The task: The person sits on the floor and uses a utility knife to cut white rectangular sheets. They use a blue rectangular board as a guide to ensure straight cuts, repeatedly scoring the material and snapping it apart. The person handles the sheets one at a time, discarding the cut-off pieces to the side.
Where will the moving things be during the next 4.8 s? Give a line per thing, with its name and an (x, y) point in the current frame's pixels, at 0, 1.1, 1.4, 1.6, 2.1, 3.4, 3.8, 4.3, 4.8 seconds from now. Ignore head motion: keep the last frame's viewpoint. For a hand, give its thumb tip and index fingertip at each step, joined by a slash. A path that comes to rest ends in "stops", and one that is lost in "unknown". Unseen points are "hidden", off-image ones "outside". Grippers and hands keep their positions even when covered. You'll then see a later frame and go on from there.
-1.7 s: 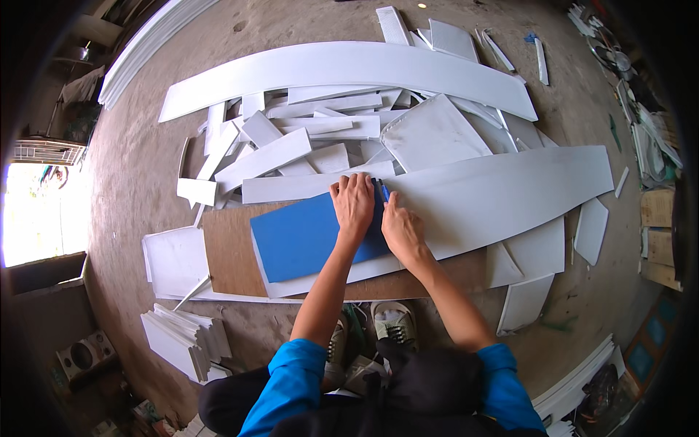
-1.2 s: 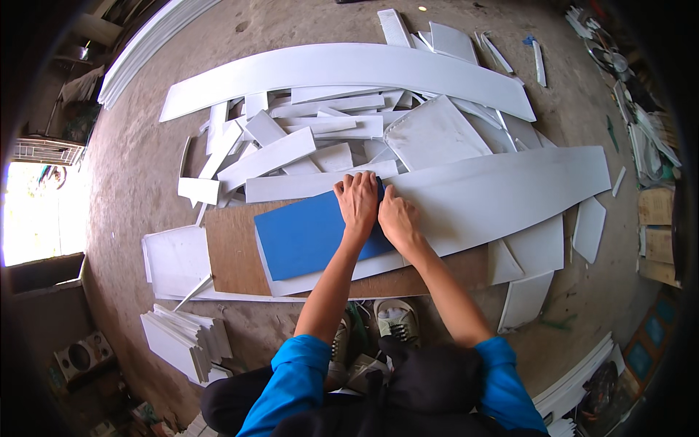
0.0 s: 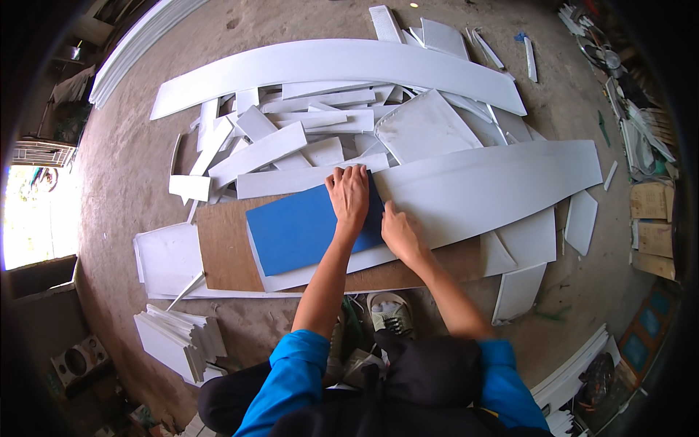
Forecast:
blue rectangular guide board: (311, 226) (311, 226) (311, 226) (311, 226) (311, 226) (267, 255) (266, 300) stops
blue utility knife: (383, 210) (394, 241) (387, 189) (379, 185) (378, 185) (407, 207) (427, 191) (463, 173) (411, 212)
long white foam sheet: (459, 199) (459, 199) (459, 199) (459, 199) (459, 199) (459, 199) (462, 203) (496, 201) (500, 213)
left hand: (364, 169)/(359, 174) (363, 170)/(359, 171) (365, 169)/(362, 172) (364, 169)/(361, 175) (364, 167)/(360, 171) (327, 217)/(319, 193) (379, 207)/(364, 179) (391, 188)/(377, 154) (380, 186)/(376, 172)
right hand: (385, 216)/(391, 207) (397, 251)/(402, 244) (389, 199)/(396, 192) (383, 197)/(389, 188) (380, 194)/(385, 188) (400, 202)/(403, 202) (423, 196)/(424, 181) (454, 193)/(462, 166) (407, 235)/(422, 221)

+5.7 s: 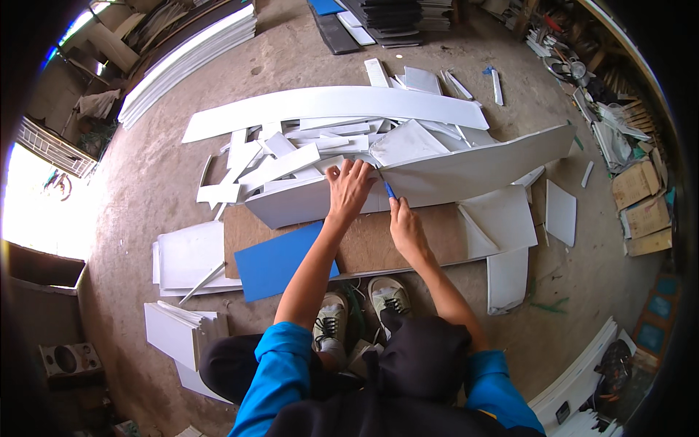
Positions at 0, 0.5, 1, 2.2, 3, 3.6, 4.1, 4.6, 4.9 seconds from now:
blue utility knife: (389, 190) (392, 194) (392, 200) (382, 216) (384, 225) (380, 210) (378, 198) stops
long white foam sheet: (453, 176) (456, 176) (458, 175) (457, 166) (455, 161) (457, 152) (450, 146) stops
left hand: (375, 181)/(367, 170) (374, 183)/(368, 174) (373, 188)/(369, 178) (381, 194)/(372, 177) (367, 207)/(363, 197) (355, 187)/(349, 176) (352, 211)/(355, 193) (349, 218)/(356, 197) (349, 220)/(356, 201)
right hand: (393, 200)/(396, 208) (393, 203)/(400, 212) (392, 206)/(398, 217) (383, 218)/(386, 227) (384, 229)/(389, 238) (381, 215)/(387, 223) (378, 204)/(385, 212) (372, 201)/(379, 207) (366, 207)/(372, 208)

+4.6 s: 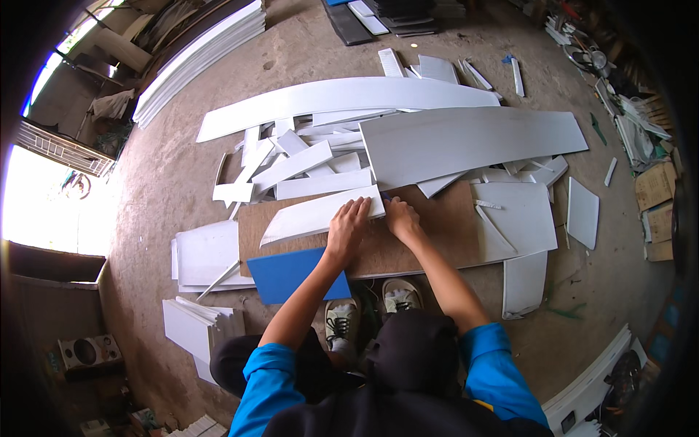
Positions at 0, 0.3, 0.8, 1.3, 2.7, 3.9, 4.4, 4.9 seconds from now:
blue rectangular guide board: (297, 276) (297, 276) (297, 276) (297, 276) (297, 276) (297, 276) (297, 276) (283, 281)
blue utility knife: (387, 198) (389, 199) (393, 202) (402, 213) (389, 199) (397, 190) (416, 211) (408, 200)
short white rectangular foam piece: (320, 215) (319, 217) (308, 212) (323, 193) (322, 199) (319, 202) (329, 206) (340, 211)
left hand: (360, 220)/(368, 199) (361, 221)/(368, 202) (354, 191)/(346, 183) (378, 216)/(367, 180) (376, 197)/(370, 183) (373, 218)/(373, 200) (349, 240)/(346, 220) (316, 254)/(314, 246)
right hand: (386, 201)/(394, 206) (381, 206)/(387, 207) (393, 208)/(399, 217) (402, 219)/(407, 227) (387, 206)/(390, 215) (399, 191)/(400, 203) (404, 213)/(416, 215) (400, 216)/(407, 211)

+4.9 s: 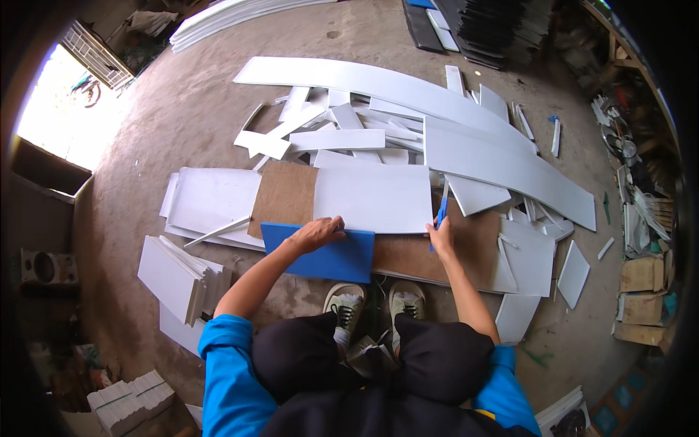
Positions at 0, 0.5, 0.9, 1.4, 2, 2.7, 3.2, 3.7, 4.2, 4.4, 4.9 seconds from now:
blue rectangular guide board: (320, 253) (382, 222) (390, 218) (389, 202) (387, 212) stops
blue utility knife: (441, 212) (450, 202) (450, 198) (465, 184) (458, 201) (457, 201) (453, 203) (449, 202) stops
short white rectangular foam piece: (372, 199) (396, 184) (382, 211) (385, 207) stops
left hand: (344, 234)/(344, 225) (391, 193)/(387, 178) (345, 239)/(324, 222) (332, 206)/(326, 192) (330, 214)/(325, 199) (329, 213)/(324, 198) (329, 216)/(323, 195) (320, 216)/(314, 199) stops
right hand: (429, 224)/(437, 221) (430, 215)/(441, 210) (436, 212)/(446, 206) (448, 202)/(459, 194) (440, 216)/(450, 209) (439, 215)/(449, 209) (439, 215)/(446, 210) (431, 214)/(442, 212) stops

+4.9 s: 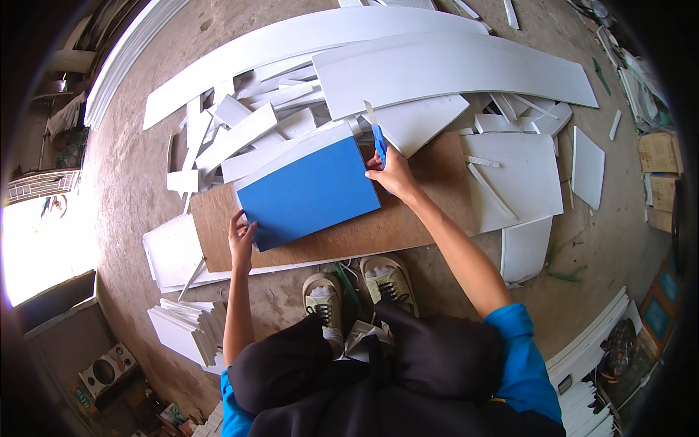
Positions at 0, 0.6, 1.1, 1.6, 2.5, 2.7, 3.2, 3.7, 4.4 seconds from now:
blue rectangular guide board: (309, 194) (306, 194) (302, 199) (299, 206) (306, 206) (279, 215) (286, 233) stops
blue utility knife: (379, 142) (375, 143) (362, 124) (349, 153) (354, 167) (337, 211) (344, 148) (347, 148) (335, 149)
short white rectangular foam piece: (305, 186) (301, 185) (296, 193) (297, 201) (308, 199) (287, 217) (294, 236) stops
left hand: (256, 225)/(244, 210) (258, 223)/(241, 209) (298, 222)/(268, 207) (285, 205)/(243, 202) (294, 197)/(263, 195) (281, 192)/(265, 167) (307, 198)/(288, 182) (312, 200)/(289, 184) (306, 205)/(287, 188)
right hand: (366, 172)/(376, 159) (366, 171)/(375, 159) (359, 159)/(364, 138) (345, 190)/(356, 166) (346, 204)/(364, 175) (330, 235)/(342, 219) (337, 171)/(343, 161) (336, 172)/(343, 160) (320, 180)/(340, 164)

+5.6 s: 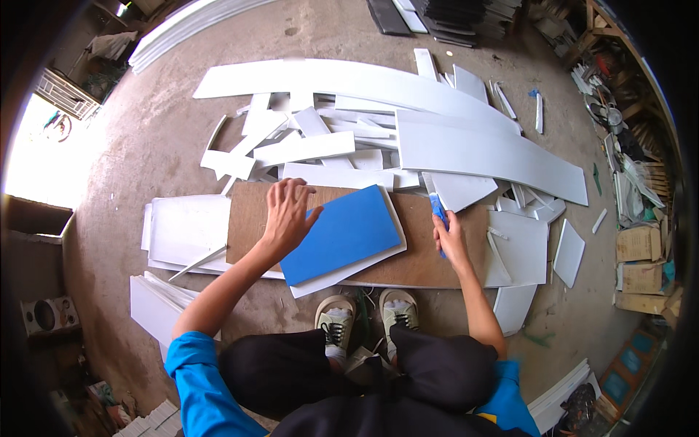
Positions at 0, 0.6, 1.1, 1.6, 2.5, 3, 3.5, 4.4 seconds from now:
blue utility knife: (439, 213) (418, 221) (417, 213) (409, 212) (379, 196) (402, 252) (403, 216) (383, 201)
left hand: (318, 209)/(312, 189) (366, 196)/(357, 185) (366, 191)/(362, 187) (365, 191)/(361, 184) (373, 195)/(366, 187) stops
right hand: (433, 216)/(432, 216) (421, 222)/(422, 244) (421, 218)/(418, 235) (409, 221)/(408, 225) (382, 201)/(389, 202) (406, 259)/(409, 257) (406, 225)/(410, 219) (386, 209)/(388, 210)

